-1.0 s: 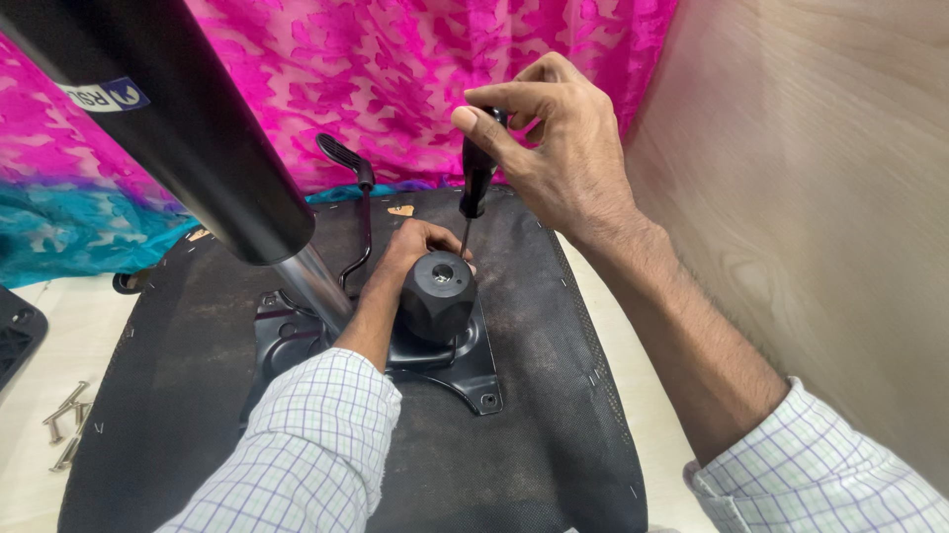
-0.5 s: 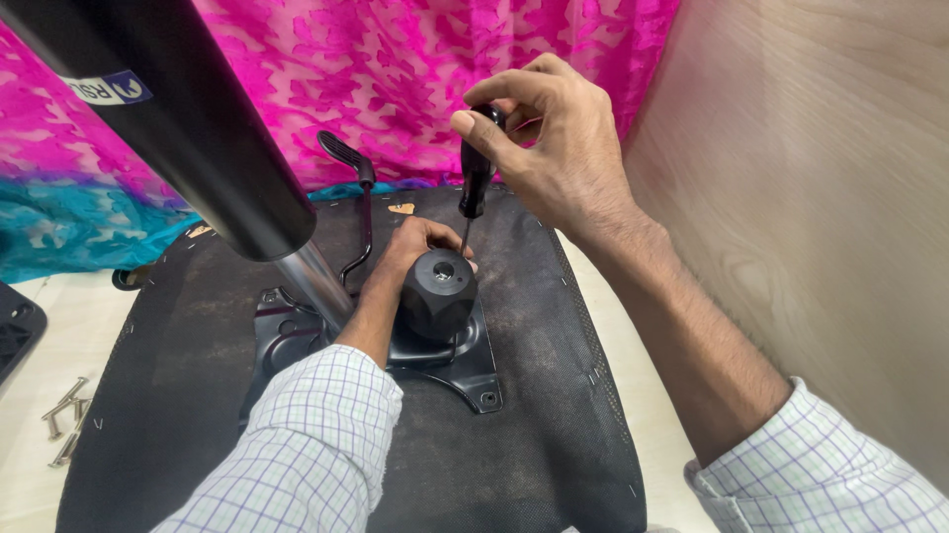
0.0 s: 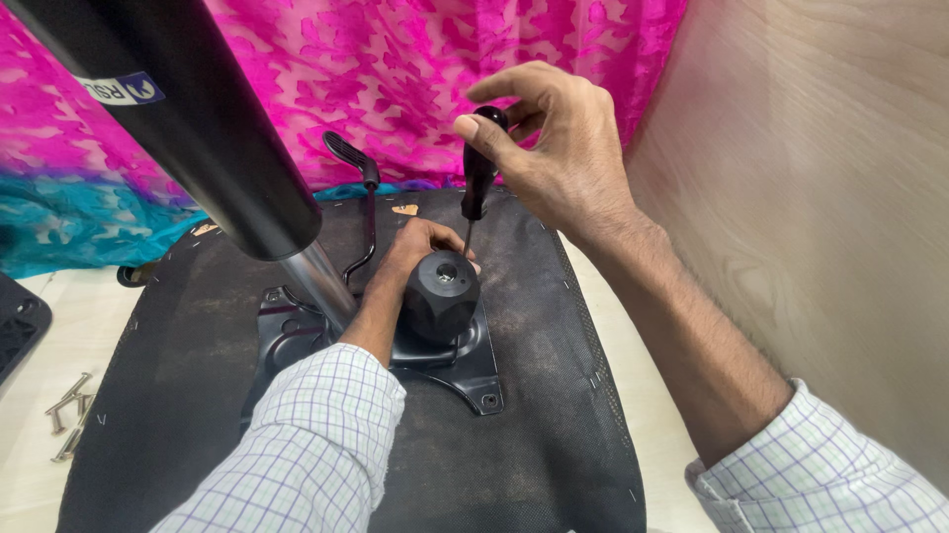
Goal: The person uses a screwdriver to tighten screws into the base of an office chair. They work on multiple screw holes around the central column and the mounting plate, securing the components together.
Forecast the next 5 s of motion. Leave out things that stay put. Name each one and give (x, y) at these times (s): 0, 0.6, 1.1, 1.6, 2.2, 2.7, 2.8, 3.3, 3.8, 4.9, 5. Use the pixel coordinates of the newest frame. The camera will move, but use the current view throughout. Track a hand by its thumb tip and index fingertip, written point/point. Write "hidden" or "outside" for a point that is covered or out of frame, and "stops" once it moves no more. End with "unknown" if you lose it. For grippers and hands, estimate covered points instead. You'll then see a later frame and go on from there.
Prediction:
left hand: (473, 270)/(465, 257) (473, 270)/(465, 256) (471, 270)/(462, 257) (471, 271)/(464, 255) (471, 270)/(462, 255) (471, 272)/(463, 256) (471, 271)/(462, 255) (470, 270)/(462, 255) (470, 271)/(464, 254) (455, 256)/(467, 247) (454, 255)/(465, 247)
right hand: (463, 123)/(477, 92) (482, 115)/(494, 77) (475, 118)/(497, 106) (461, 119)/(472, 108) (466, 118)/(486, 99) (475, 124)/(484, 108) (463, 117)/(483, 99) (483, 117)/(493, 94) (488, 118)/(498, 76) (434, 143)/(477, 109) (444, 140)/(482, 117)

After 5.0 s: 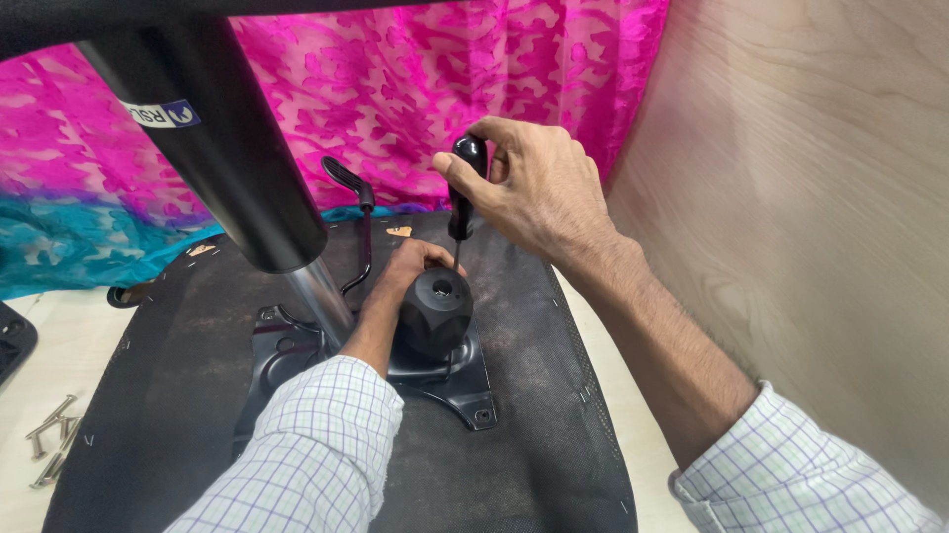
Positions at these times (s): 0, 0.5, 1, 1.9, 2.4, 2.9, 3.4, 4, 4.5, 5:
black-handled screwdriver: (460, 216) (458, 223) (457, 219) (527, 411) (577, 391) (560, 387) (587, 386) (605, 496) outside outside
silver screw: hidden hidden (475, 287) (475, 287) (475, 287) (485, 299) (495, 312) outside outside outside
left hand: (449, 278)/(459, 271) (456, 278)/(459, 271) (452, 275)/(459, 268) (454, 285)/(462, 283) (455, 288)/(456, 277) (449, 263)/(445, 253) (419, 263)/(408, 245) (454, 383)/(472, 370) (278, 493)/(298, 485) (161, 525)/(194, 518)
right hand: (445, 171)/(478, 151) (434, 179)/(448, 147) (458, 191)/(431, 152) (480, 336)/(513, 290) (505, 286)/(519, 282) (484, 308)/(498, 304) (488, 294)/(506, 300) (474, 397)/(496, 396) (407, 447)/(412, 489) (192, 504)/(230, 532)

